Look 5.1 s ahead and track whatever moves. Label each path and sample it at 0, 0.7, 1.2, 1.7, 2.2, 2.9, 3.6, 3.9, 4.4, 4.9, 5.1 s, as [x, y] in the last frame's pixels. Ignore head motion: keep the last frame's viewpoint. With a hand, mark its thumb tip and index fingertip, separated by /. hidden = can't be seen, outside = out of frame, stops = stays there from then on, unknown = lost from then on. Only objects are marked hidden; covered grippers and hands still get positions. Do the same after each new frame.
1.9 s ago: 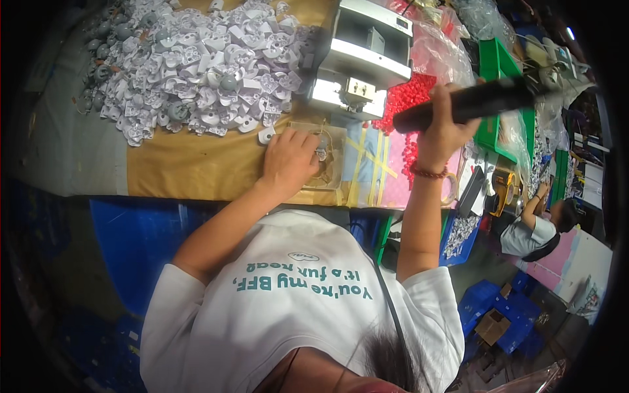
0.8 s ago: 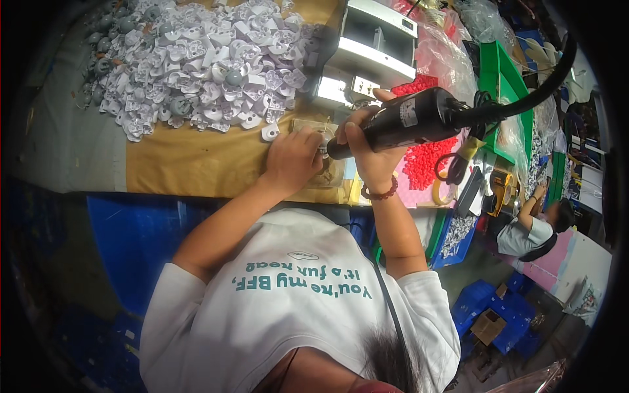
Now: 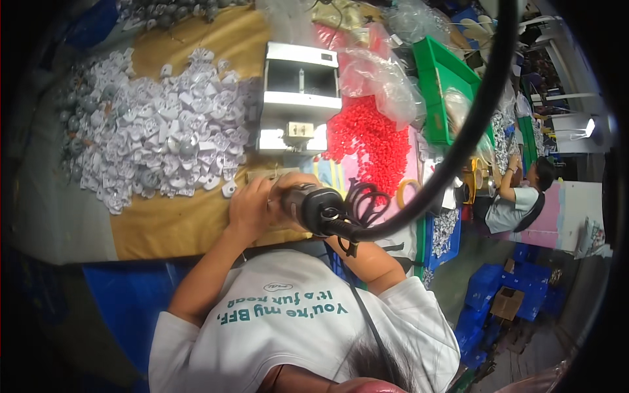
black electric screwdriver: [310, 206] [302, 187] [351, 124] [346, 99] stops
white plastic housing: [229, 189] [229, 189] [229, 189] [229, 189] [229, 189] [229, 189] [252, 197] [261, 200] [277, 205] [273, 193] [277, 197]
left hand: [275, 202]/[272, 190] [277, 201]/[272, 185] [274, 203]/[272, 186] [274, 202]/[273, 187] [274, 205]/[273, 188] outside [234, 198]/[235, 181] [235, 213]/[234, 206] [268, 216]/[271, 207] [241, 177]/[241, 152] [140, 51]/[142, 42]
right hand: [274, 214]/[279, 185] [270, 201]/[277, 195] [353, 143]/[359, 130] [277, 169]/[273, 172] [284, 167]/[280, 162] [358, 168]/[354, 164] [354, 151]/[354, 145] [356, 150]/[356, 145] [299, 196]/[302, 192] [283, 203]/[278, 196] [287, 206]/[281, 197]

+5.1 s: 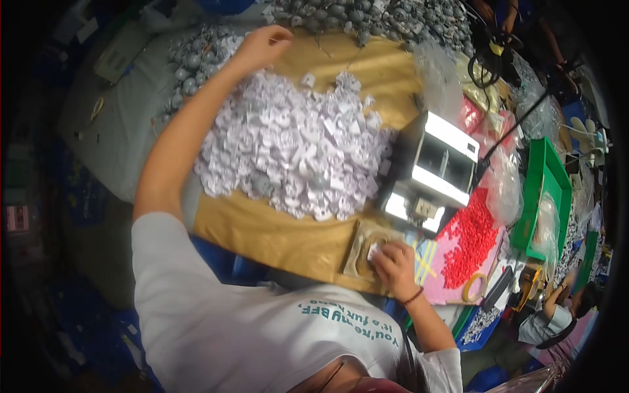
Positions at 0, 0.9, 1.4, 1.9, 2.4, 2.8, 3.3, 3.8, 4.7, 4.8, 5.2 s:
gray ball with wires: hidden hidden hidden hidden [219, 44] [375, 230] [349, 269] [355, 271] [405, 254] [404, 256] [410, 250]
left hand: [285, 50]/[289, 40] outside outside [215, 77]/[230, 62] [233, 61]/[235, 27] [370, 244]/[401, 215] [349, 273]/[357, 263] [352, 277]/[364, 268] [356, 266]/[374, 251] stops
right hand: [377, 263]/[377, 255] [381, 261]/[388, 242] [378, 266]/[386, 244] [399, 260]/[408, 243] [405, 263]/[408, 253] [395, 253]/[410, 222] [384, 272]/[382, 265] [379, 264]/[373, 253] [405, 270]/[404, 255] [404, 271]/[406, 259] [399, 253]/[407, 249]

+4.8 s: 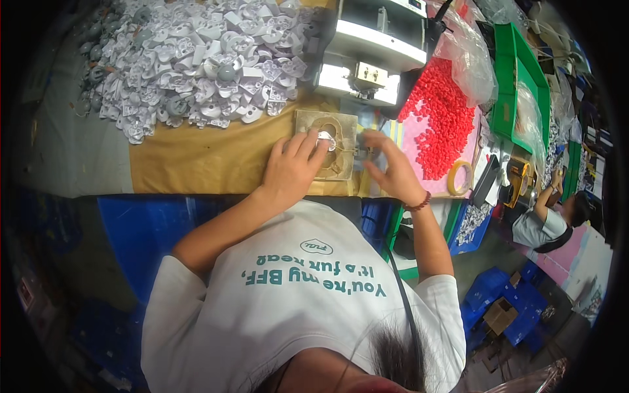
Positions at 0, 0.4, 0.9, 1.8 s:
gray ball with wires: [365, 142] [370, 133] [331, 134] [328, 131]
left hand: [311, 163]/[324, 142] [309, 162]/[325, 144] [309, 162]/[322, 147] [324, 148]/[328, 129]
right hand: [370, 160]/[368, 145] [358, 140]/[366, 133] [335, 147]/[336, 117] [414, 63]/[417, 58]

